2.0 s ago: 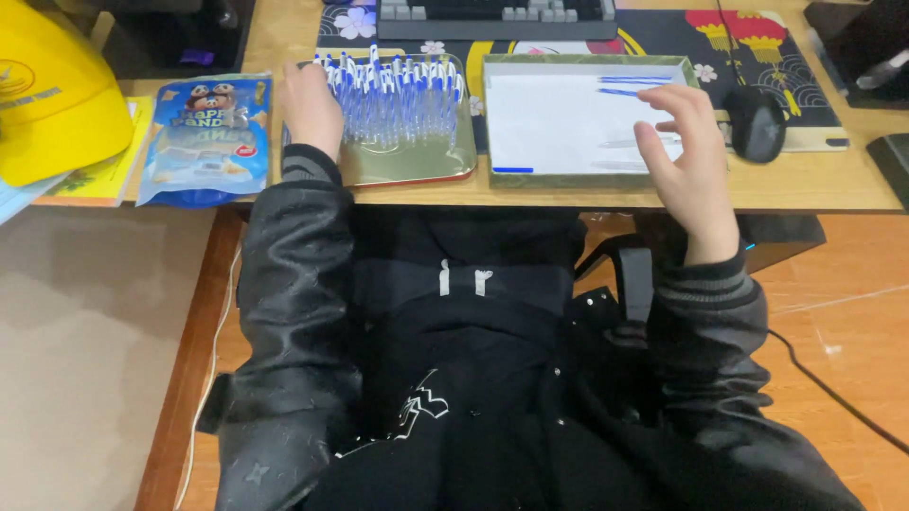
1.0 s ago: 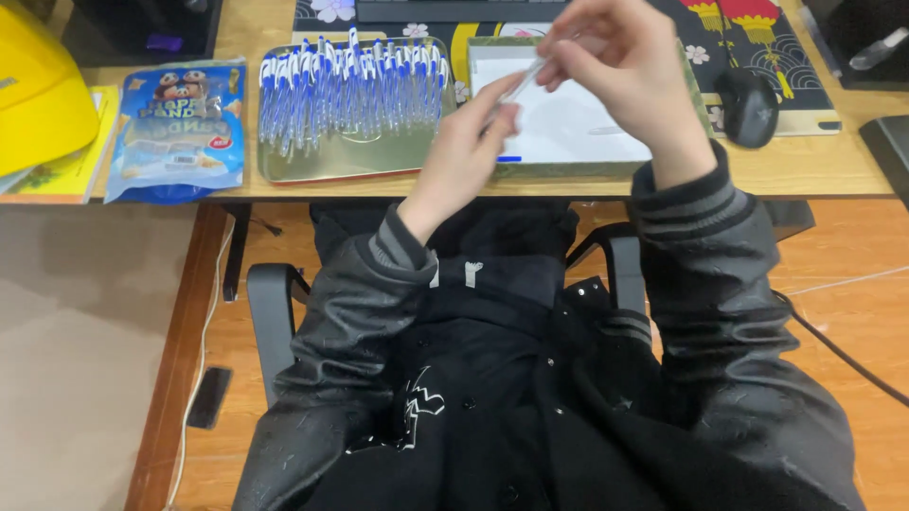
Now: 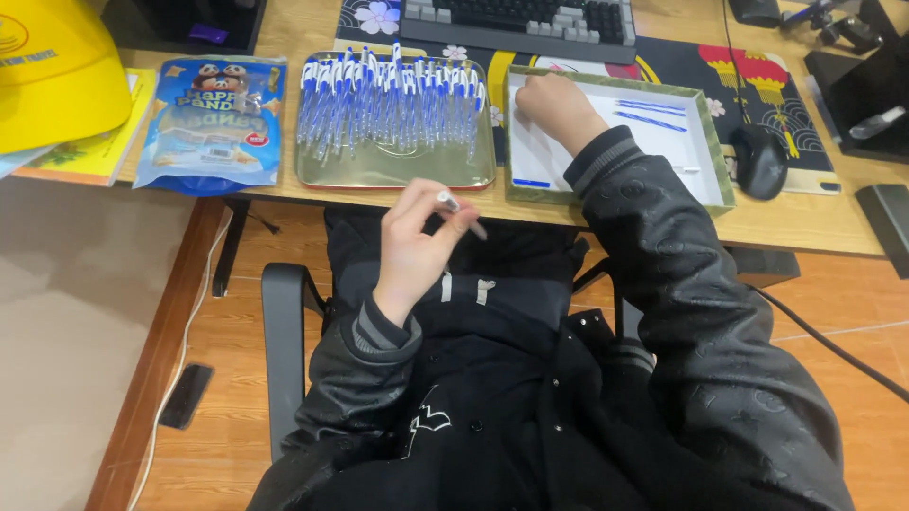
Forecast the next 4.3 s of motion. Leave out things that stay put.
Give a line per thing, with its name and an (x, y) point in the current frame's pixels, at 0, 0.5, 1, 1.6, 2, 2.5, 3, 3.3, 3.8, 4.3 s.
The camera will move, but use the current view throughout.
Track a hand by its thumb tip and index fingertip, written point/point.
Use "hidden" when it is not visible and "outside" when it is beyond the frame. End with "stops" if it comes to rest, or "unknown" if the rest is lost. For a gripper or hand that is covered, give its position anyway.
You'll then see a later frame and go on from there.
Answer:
clear pen barrel with white clip: (460, 214) (510, 231) (500, 225) (471, 232) (465, 227) (460, 231) (468, 231) (467, 230) (474, 234) (484, 242)
thin blue ink refill: (650, 121) (650, 121) (650, 121) (650, 121) (650, 121) (650, 121) (650, 121) (655, 118) (582, 180) (574, 196)
left hand: (472, 211)/(468, 213) (517, 246)/(522, 212) (506, 235)/(517, 201) (494, 222)/(495, 208) (488, 219)/(488, 205) (484, 219)/(489, 210) (492, 221)/(496, 215) (490, 221)/(492, 215) (496, 225)/(500, 214) (505, 233)/(511, 225)
right hand: (529, 111)/(534, 109) (531, 110)/(527, 112) (532, 112)/(524, 113) (496, 217)/(488, 210) (495, 213)/(483, 207) (604, 123)/(602, 115) (675, 120)/(677, 129) (668, 112)/(672, 115) (557, 169)/(558, 168) (563, 177)/(586, 143)

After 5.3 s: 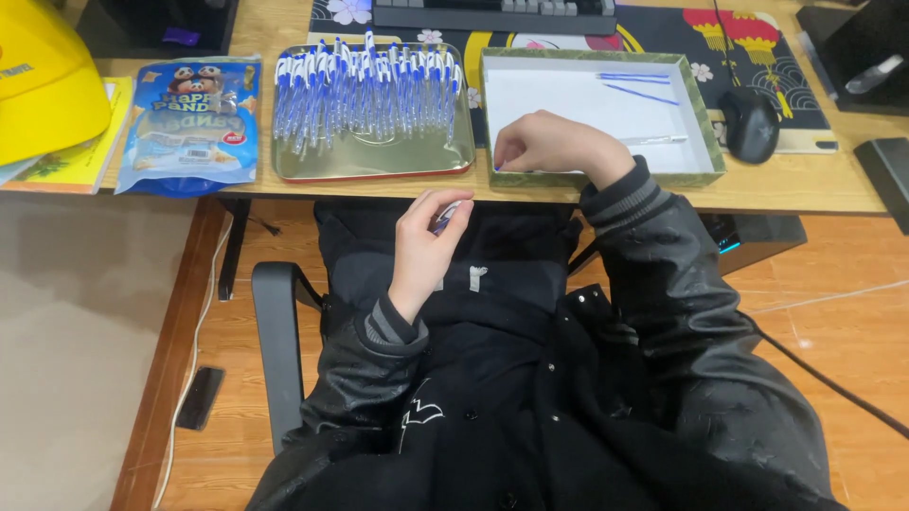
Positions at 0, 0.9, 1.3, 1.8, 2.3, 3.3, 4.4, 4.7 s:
clear pen barrel with white clip: (445, 219) (453, 221) (454, 222) (453, 224) (456, 225) (450, 228) (468, 238) (468, 238)
blue pen plunger: hidden hidden hidden hidden hidden (499, 142) (502, 220) (504, 221)
left hand: (470, 204)/(471, 192) (479, 211)/(479, 198) (478, 211)/(480, 199) (480, 213)/(483, 202) (479, 215)/(485, 205) (475, 216)/(480, 206) (492, 230)/(493, 220) (495, 232)/(494, 219)
right hand: (499, 176)/(494, 168) (507, 160)/(497, 150) (502, 163)/(499, 160) (503, 163)/(497, 159) (500, 174)/(496, 161) (501, 149)/(492, 138) (515, 222)/(515, 207) (516, 222)/(513, 210)

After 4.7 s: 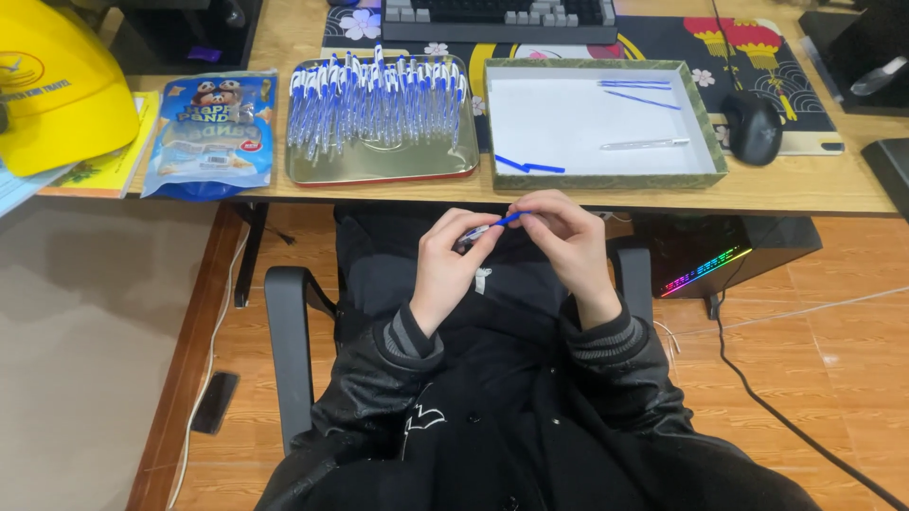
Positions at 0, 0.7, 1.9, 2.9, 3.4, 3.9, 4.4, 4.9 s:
clear pen barrel with white clip: (473, 234) (488, 233) (494, 237) hidden hidden hidden hidden hidden
clear pen barrel with white clip: (645, 143) (645, 143) (645, 143) (645, 143) (645, 143) (610, 86) (423, 137) (408, 153)
blue pen plunger: (508, 219) (505, 223) (536, 236) hidden hidden hidden hidden hidden
left hand: (499, 228)/(498, 216) (503, 235)/(503, 220) (528, 245)/(520, 223) (321, 74)/(321, 74) (344, 92)/(346, 94) (452, 134)/(459, 133) (429, 168)/(420, 160) (411, 178)/(407, 164)
right hand: (520, 218)/(517, 206) (514, 223)/(507, 210) (582, 222)/(591, 147) (580, 176)/(589, 143) (637, 125)/(636, 129) (615, 98)/(619, 98) (494, 104)/(492, 104) (503, 99)/(496, 87)

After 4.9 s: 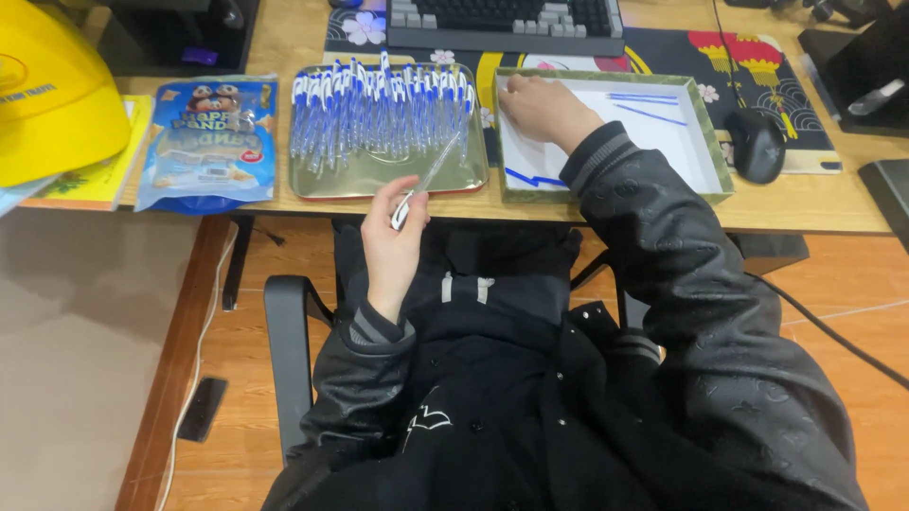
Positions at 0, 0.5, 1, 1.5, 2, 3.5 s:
clear pen barrel with white clip: (428, 179) (462, 231) (486, 253) (537, 243) (531, 260) (515, 254)
left hand: (422, 196)/(418, 181) (462, 226)/(460, 224) (484, 239)/(484, 238) (539, 235)/(539, 237) (528, 256)/(531, 237) (518, 251)/(522, 243)
right hand: (511, 110)/(503, 97) (525, 114)/(530, 120) (528, 121)/(525, 121) (518, 96)/(509, 102) (536, 239)/(535, 230) (670, 134)/(673, 150)

